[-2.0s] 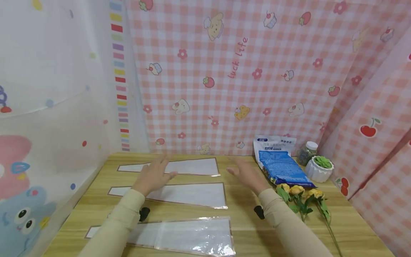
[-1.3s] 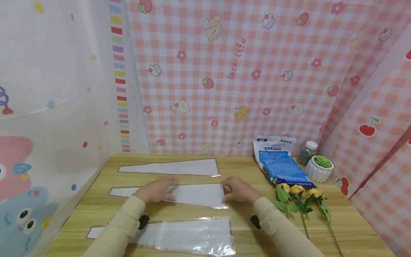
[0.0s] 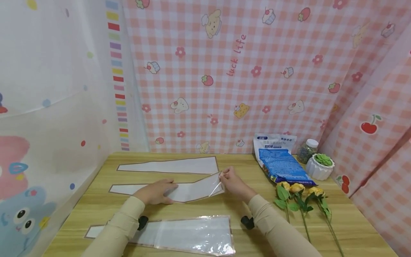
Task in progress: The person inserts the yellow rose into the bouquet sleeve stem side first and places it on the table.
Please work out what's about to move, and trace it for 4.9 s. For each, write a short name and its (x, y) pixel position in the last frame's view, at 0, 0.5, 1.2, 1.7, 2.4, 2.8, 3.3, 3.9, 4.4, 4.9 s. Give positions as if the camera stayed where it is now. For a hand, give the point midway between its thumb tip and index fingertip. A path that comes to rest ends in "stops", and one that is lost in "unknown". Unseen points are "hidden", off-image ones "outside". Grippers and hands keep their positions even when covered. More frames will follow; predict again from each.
clear tapered bouquet sleeve: (180, 192) (180, 192) (178, 192) (173, 194) (173, 194) (173, 190) (174, 190) (170, 191) (169, 191) (166, 192)
left hand: (176, 192) (176, 191) (196, 181) (208, 192) (206, 187) (204, 187) (205, 186) (201, 186) (200, 186) (198, 186)
right hand: (220, 174) (218, 174) (211, 177) (207, 179) (208, 180) (209, 185) (215, 179) (266, 172) (309, 181) (326, 198)

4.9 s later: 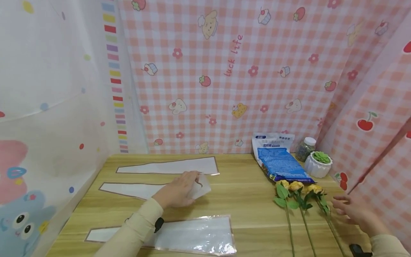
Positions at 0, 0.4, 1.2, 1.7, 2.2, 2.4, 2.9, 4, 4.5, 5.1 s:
yellow rose with stem: (322, 203) (322, 203) (326, 202) (331, 187) (315, 165) (308, 159) (300, 151) (269, 143) (252, 143) (240, 149)
right hand: (325, 196) (318, 203) (322, 200) (322, 187) (304, 166) (298, 160) (292, 147) (263, 137) (246, 137) (234, 144)

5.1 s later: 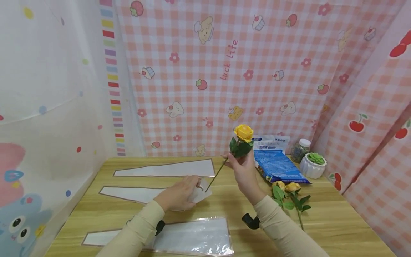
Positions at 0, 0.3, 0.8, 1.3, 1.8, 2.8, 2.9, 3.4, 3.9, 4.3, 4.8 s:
yellow rose with stem: (236, 149) (234, 152) (231, 155) (223, 154) (222, 158) (217, 164) (218, 164) (215, 170) (212, 174) (215, 172) (210, 175)
left hand: (197, 192) (197, 191) (197, 187) (200, 184) (199, 185) (197, 183) (196, 182) (196, 183) (193, 183) stops
right hand: (231, 145) (229, 149) (224, 153) (228, 151) (225, 150) (233, 150) (233, 150) (230, 156) (225, 159) (229, 160) (225, 164)

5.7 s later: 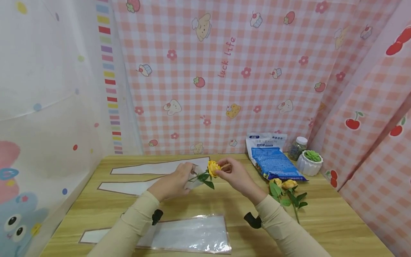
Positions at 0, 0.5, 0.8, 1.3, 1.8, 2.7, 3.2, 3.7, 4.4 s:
yellow rose with stem: (202, 176) (200, 176) (198, 176) (196, 177) (195, 177) (194, 178) (193, 178) stops
right hand: (215, 167) (212, 168) (211, 169) (209, 170) (207, 171) (206, 175) (203, 176) (204, 173) (206, 171)

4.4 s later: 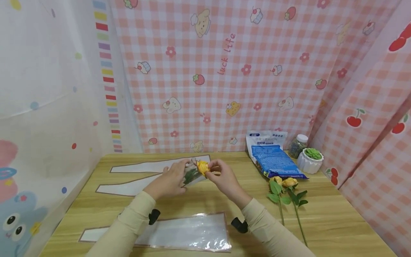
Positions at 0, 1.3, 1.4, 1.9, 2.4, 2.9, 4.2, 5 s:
clear tapered bouquet sleeve: (159, 185) (161, 183) (161, 184) (161, 183) (160, 184) (161, 187) (169, 192) (169, 193)
yellow rose with stem: (191, 174) (185, 181) (184, 181) (185, 181) (184, 183) (183, 185) (187, 191) (187, 192)
left hand: (189, 173) (190, 172) (190, 172) (191, 173) (192, 174) (188, 176) (156, 193) (155, 192)
right hand: (206, 169) (203, 172) (202, 172) (200, 173) (197, 171) (198, 174) (214, 185) (217, 183)

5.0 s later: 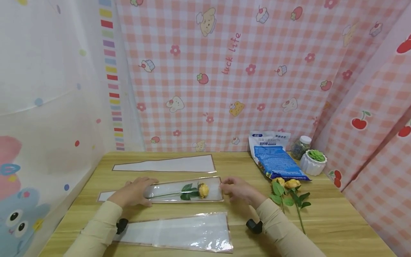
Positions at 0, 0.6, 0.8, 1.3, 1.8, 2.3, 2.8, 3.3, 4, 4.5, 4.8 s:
left hand: (157, 191) (157, 191) (157, 191) (156, 192) (155, 192) (159, 181) (176, 161) (174, 159) (166, 160) (177, 165) (180, 165)
right hand: (219, 183) (217, 164) (213, 162) (206, 162) (208, 160) (210, 149) (199, 150) (202, 153) (202, 160) (199, 162) (197, 166)

